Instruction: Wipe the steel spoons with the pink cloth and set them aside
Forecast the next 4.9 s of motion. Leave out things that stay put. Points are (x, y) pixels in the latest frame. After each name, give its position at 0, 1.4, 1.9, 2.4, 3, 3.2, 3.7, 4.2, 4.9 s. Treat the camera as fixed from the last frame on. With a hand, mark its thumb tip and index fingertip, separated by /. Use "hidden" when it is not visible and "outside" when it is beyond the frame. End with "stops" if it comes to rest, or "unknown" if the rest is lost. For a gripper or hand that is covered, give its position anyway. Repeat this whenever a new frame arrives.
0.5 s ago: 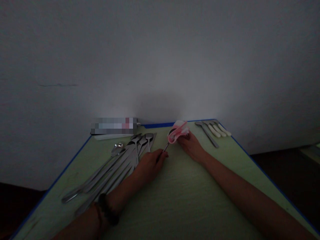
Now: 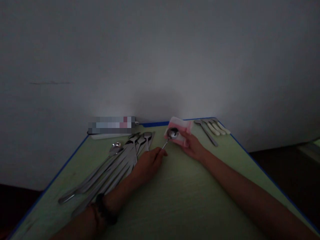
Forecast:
long steel spoon: (164, 147) (166, 151) (169, 148) (167, 148) (169, 149) (169, 149) (169, 149) (171, 151) (169, 148)
pink and white cloth: (179, 131) (173, 137) (184, 131) (178, 132) (183, 131) (183, 131) (182, 129) (183, 132) (185, 130)
left hand: (163, 152)/(166, 156) (166, 156)/(166, 161) (166, 155)/(169, 157) (166, 155)/(168, 157) (167, 155)/(163, 167) (166, 156)/(163, 166) (166, 157)/(163, 168) (167, 160)/(163, 171) (164, 157)/(169, 148)
right hand: (182, 130)/(176, 127) (174, 139)/(173, 136) (187, 125)/(181, 127) (177, 135)/(176, 132) (185, 126)/(181, 127) (184, 133)/(184, 128) (185, 128)/(184, 125) (181, 130)/(178, 131) (187, 124)/(183, 125)

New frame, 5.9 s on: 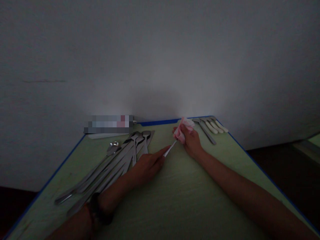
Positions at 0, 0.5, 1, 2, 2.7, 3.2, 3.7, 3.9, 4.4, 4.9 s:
pink and white cloth: (183, 130) (177, 134) (177, 133) (178, 132) (180, 130) (185, 128) (181, 131) stops
left hand: (163, 159)/(169, 148) (164, 157)/(168, 146) (163, 159)/(168, 146) (164, 159)/(168, 146) (165, 156)/(168, 154) (164, 155)/(167, 153) (165, 159)/(169, 158) stops
right hand: (182, 126)/(177, 128) (176, 130)/(171, 133) unknown

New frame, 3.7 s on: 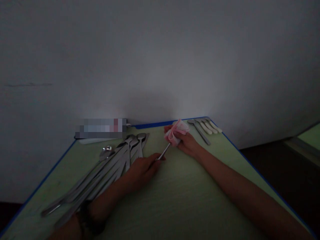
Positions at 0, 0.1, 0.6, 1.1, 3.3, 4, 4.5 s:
right hand: (174, 132)/(171, 128) (174, 132)/(170, 129) (173, 132)/(169, 137) (172, 137)/(169, 136) (173, 130)/(172, 132) (177, 126)/(173, 130) (176, 128)/(173, 128)

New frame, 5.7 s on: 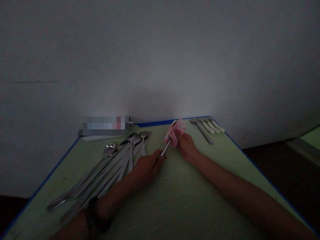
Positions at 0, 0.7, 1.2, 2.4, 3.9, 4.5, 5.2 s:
long steel spoon: (166, 148) (168, 149) (172, 149) (170, 149) (162, 153) (163, 154) (163, 156)
pink and white cloth: (175, 132) (178, 131) (183, 129) (177, 132) (174, 132) (173, 134) (171, 136)
left hand: (163, 158)/(165, 159) (164, 160)/(167, 161) (167, 162)/(163, 170) (166, 161)/(162, 170) (163, 162)/(167, 158) (165, 163)/(167, 158) (165, 165)/(165, 165)
right hand: (175, 130)/(171, 134) (175, 130)/(172, 133) (184, 125)/(177, 128) (179, 127)/(174, 130) (174, 131)/(169, 133) (172, 135)/(168, 135) (169, 137)/(166, 139)

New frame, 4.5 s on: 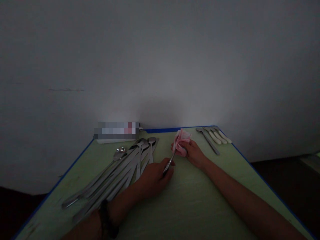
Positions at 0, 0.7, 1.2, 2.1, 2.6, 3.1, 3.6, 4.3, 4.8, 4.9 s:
long steel spoon: (170, 161) (170, 163) (170, 161) (172, 163) (171, 165) (168, 173) (168, 173) (166, 176) (170, 169) (169, 168)
left hand: (172, 170)/(174, 166) (172, 172)/(173, 172) (171, 169)/(174, 166) (172, 171)/(176, 167) (173, 170)/(173, 171) (172, 170)/(165, 181) (173, 167)/(173, 171) (171, 163)/(169, 148) (172, 164)/(159, 138) (172, 163)/(158, 137)
right hand: (180, 143)/(176, 142) (177, 144)/(174, 146) (183, 137)/(179, 137) (179, 141)/(174, 143) (178, 144)/(173, 144) (175, 146)/(172, 148) (177, 144)/(173, 148) (182, 139)/(176, 142) stops

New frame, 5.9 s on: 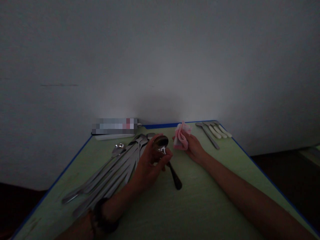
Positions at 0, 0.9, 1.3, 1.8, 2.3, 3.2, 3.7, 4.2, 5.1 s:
long steel spoon: (168, 161) (162, 158) (165, 159) (169, 158) (159, 142) (172, 142) (174, 142) (177, 139) (175, 138)
pink and white cloth: (182, 137) (184, 135) (184, 134) (186, 132) (184, 133) (185, 133) (175, 139) (176, 138) (173, 138)
left hand: (170, 157)/(162, 137) (166, 157)/(165, 150) (167, 161)/(171, 157) (170, 165)/(175, 156) (157, 146)/(162, 139) (162, 150)/(165, 145) (166, 153)/(166, 149) (172, 161)/(170, 165) (169, 155)/(170, 162)
right hand: (182, 131)/(177, 134) (184, 130)/(180, 131) (184, 130)/(181, 130) (190, 127)/(189, 126) (186, 129)/(183, 127) (183, 132)/(182, 132) (175, 139)/(172, 142) (177, 138)/(170, 143) (176, 141)/(172, 146)

